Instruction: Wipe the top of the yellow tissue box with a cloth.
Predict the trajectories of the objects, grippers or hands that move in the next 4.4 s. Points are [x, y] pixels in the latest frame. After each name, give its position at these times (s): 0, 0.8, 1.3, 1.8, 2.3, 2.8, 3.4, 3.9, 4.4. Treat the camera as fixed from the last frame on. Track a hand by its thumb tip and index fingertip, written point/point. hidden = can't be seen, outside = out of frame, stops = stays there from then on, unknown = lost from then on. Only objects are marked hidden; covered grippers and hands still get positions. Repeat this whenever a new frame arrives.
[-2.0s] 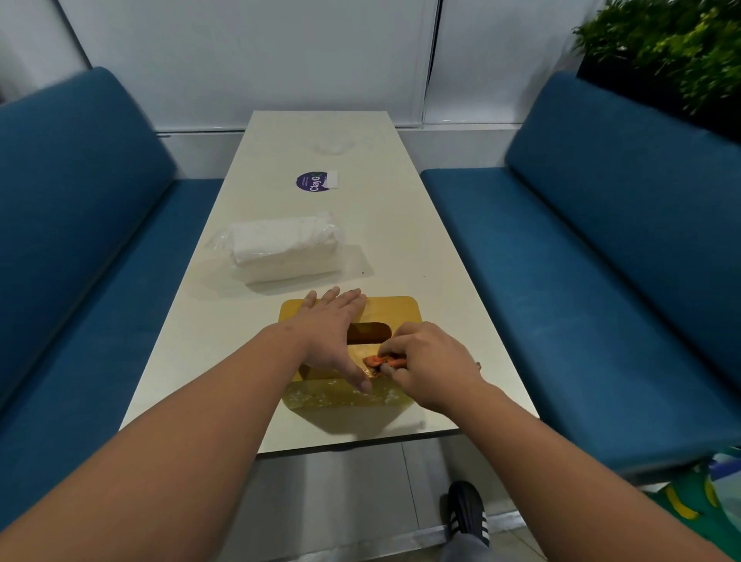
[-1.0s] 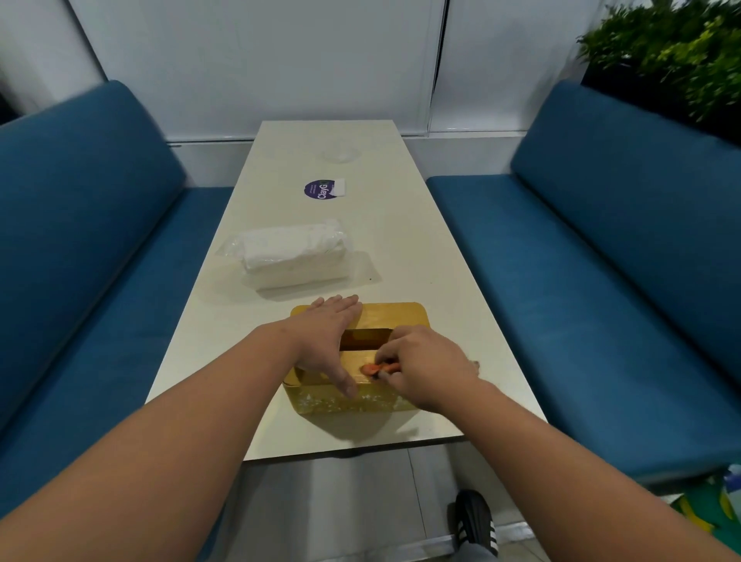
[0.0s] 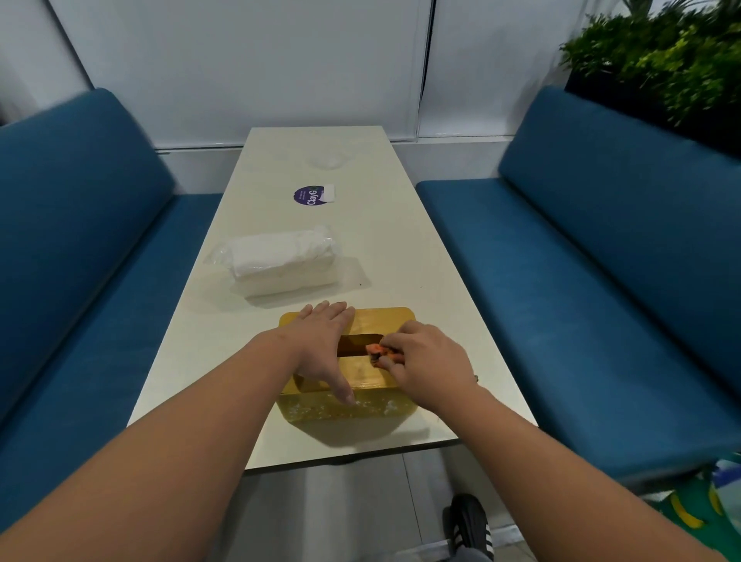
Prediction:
orange patterned cloth: [382, 351] [403, 344] [409, 335] [401, 346] [361, 374] [374, 373] [411, 346] [399, 347] [371, 373]
right hand: [374, 350]/[375, 337] [394, 341]/[393, 335] [401, 334]/[400, 324] [394, 344]/[390, 339] [351, 373]/[349, 364] [367, 368]/[362, 361] [404, 345]/[403, 339] [392, 340]/[391, 337] [362, 367]/[358, 362]

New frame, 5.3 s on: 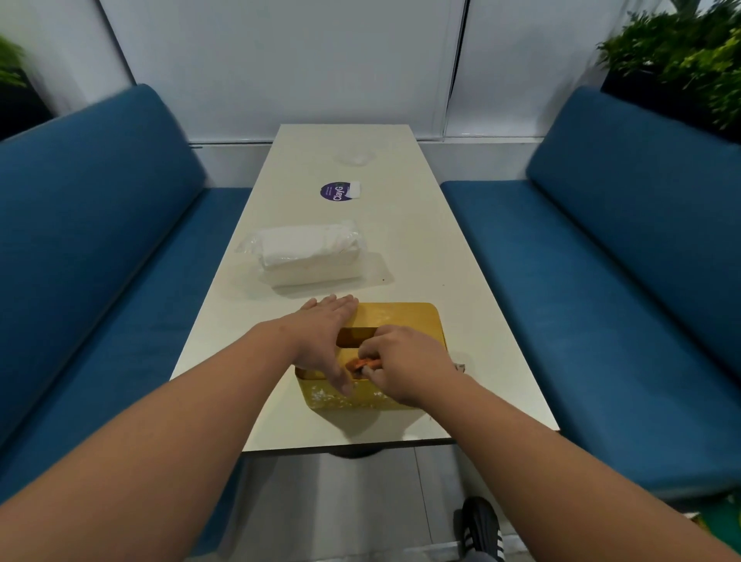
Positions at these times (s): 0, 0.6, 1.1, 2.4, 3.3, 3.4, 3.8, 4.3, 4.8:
orange patterned cloth: [362, 365] [405, 360] [430, 325] [420, 302] [433, 295] [433, 296] [425, 312] [356, 284] [259, 386]
left hand: [356, 388]/[361, 294] [358, 390]/[362, 296] [359, 392]/[364, 300] [361, 392]/[361, 300] [362, 390]/[361, 299] [362, 391]/[361, 299] [363, 391]/[361, 299] [358, 225]/[364, 245] [290, 336]/[267, 352]
right hand: [357, 363]/[354, 359] [394, 358]/[394, 351] [422, 323]/[423, 318] [416, 295]/[416, 294] [428, 288]/[430, 289] [430, 289]/[432, 291] [420, 307]/[421, 305] [350, 194]/[334, 238] [363, 387]/[363, 348]

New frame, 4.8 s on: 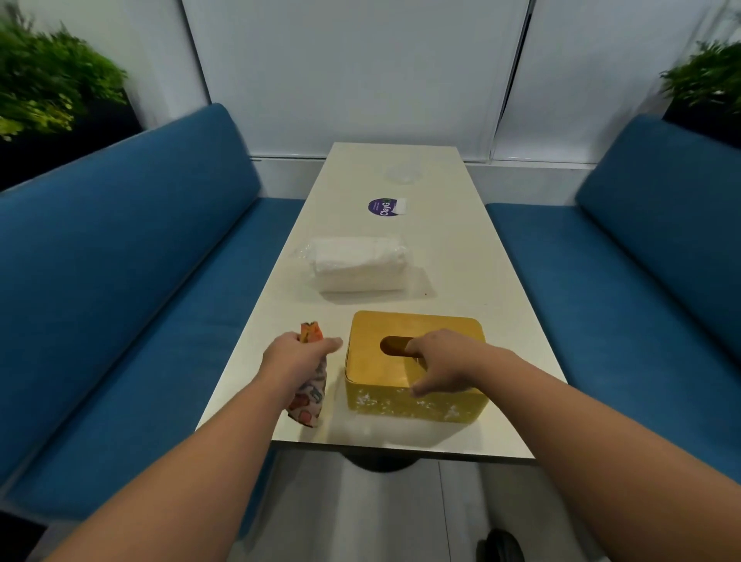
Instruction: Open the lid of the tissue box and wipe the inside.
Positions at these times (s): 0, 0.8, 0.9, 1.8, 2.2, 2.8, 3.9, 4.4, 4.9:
orange patterned cloth: [309, 380] [321, 386] [324, 382] [326, 381] [320, 351] [306, 387] [412, 300] [398, 301] [370, 304]
slotted wooden tissue box lid: [416, 349] [423, 332] [446, 307] [538, 389] [532, 404] stops
yellow tissue box: [415, 380] [415, 380] [415, 380] [415, 380] [415, 380] [422, 372] [422, 338] stops
left hand: [341, 336]/[318, 349] [348, 338]/[326, 353] [351, 339]/[327, 351] [351, 337]/[332, 349] [322, 325]/[327, 319] [302, 358]/[311, 347] [426, 306]/[412, 297] [407, 301]/[394, 298] [377, 301]/[367, 299]
right hand: [406, 393]/[406, 356] [406, 363]/[410, 326] [424, 330]/[440, 303] [495, 374]/[524, 385] [423, 316]/[429, 306] [420, 348]/[411, 341] [436, 374]/[426, 304] [434, 373]/[423, 299] [434, 370]/[422, 294]

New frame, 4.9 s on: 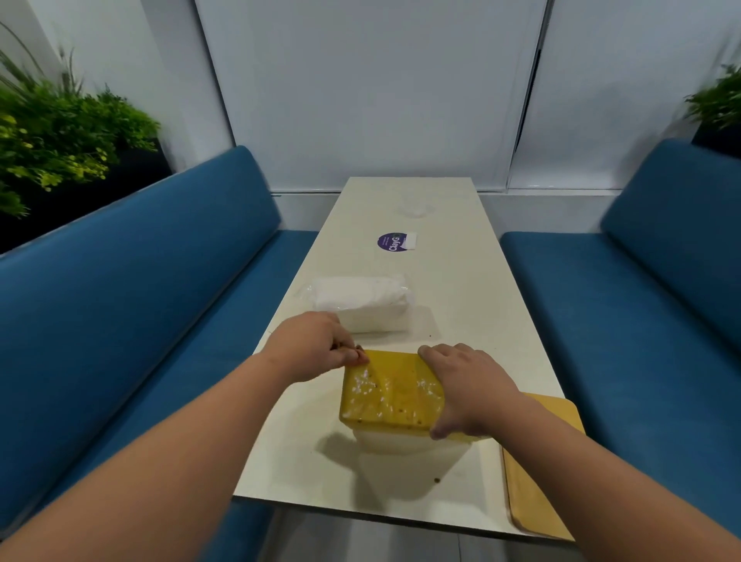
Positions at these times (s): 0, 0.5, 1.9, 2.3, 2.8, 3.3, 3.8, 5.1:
orange patterned cloth: [360, 355] [374, 369] [388, 364] [360, 359] [359, 375] [378, 380] [370, 376] [396, 388]
left hand: [366, 353]/[358, 349] [382, 366]/[372, 362] [397, 359]/[387, 355] [368, 357]/[360, 356] [362, 368]/[357, 371] [385, 373]/[378, 371] [376, 369]/[375, 370] [389, 389]/[396, 391]

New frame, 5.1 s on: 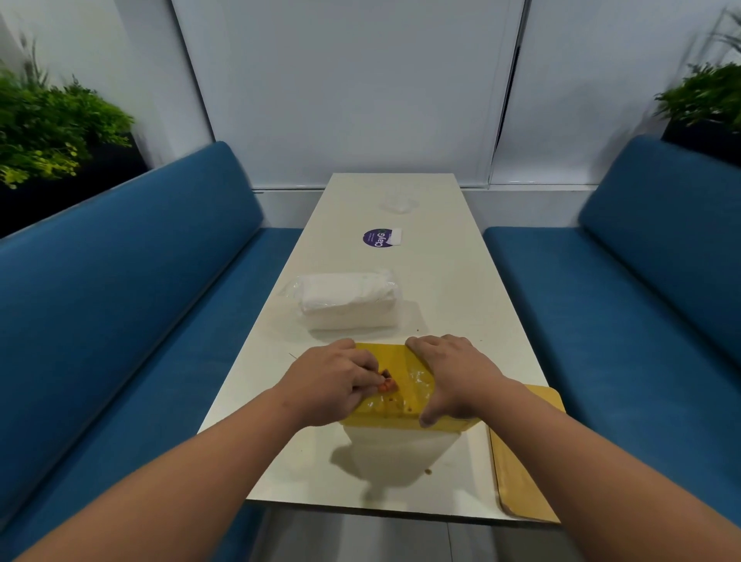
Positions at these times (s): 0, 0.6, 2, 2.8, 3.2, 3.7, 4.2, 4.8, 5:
orange patterned cloth: [386, 382] [402, 360] [353, 393] [369, 398] [365, 387] [382, 371] [392, 386] [454, 394] [415, 391]
left hand: [379, 383]/[385, 385] [396, 366]/[402, 368] [354, 403]/[353, 404] [372, 406]/[368, 397] [363, 396]/[362, 385] [383, 376]/[385, 371] [391, 395]/[389, 389] [456, 407]/[453, 407] [415, 403]/[414, 401]
right hand: [415, 419]/[403, 333] [416, 422]/[405, 342] [414, 419]/[402, 333] [413, 419]/[401, 334] [443, 414]/[434, 329] stops

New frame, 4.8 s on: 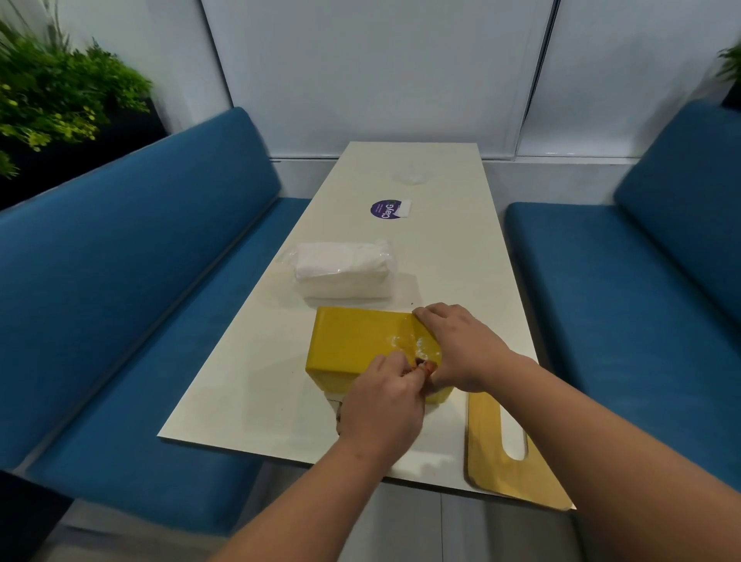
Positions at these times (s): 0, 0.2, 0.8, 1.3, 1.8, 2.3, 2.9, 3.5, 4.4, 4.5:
orange patterned cloth: [423, 365] [385, 360] [349, 343] [388, 328] [407, 321] [396, 317] [398, 355] [385, 325] [325, 315] [356, 323]
left hand: [421, 378]/[422, 378] [384, 371]/[384, 370] [346, 343]/[348, 342] [385, 326]/[389, 325] [401, 317]/[416, 312] [393, 314]/[407, 311] [396, 356]/[406, 353] [382, 326]/[393, 324] [321, 317]/[325, 312] [351, 333]/[359, 326]

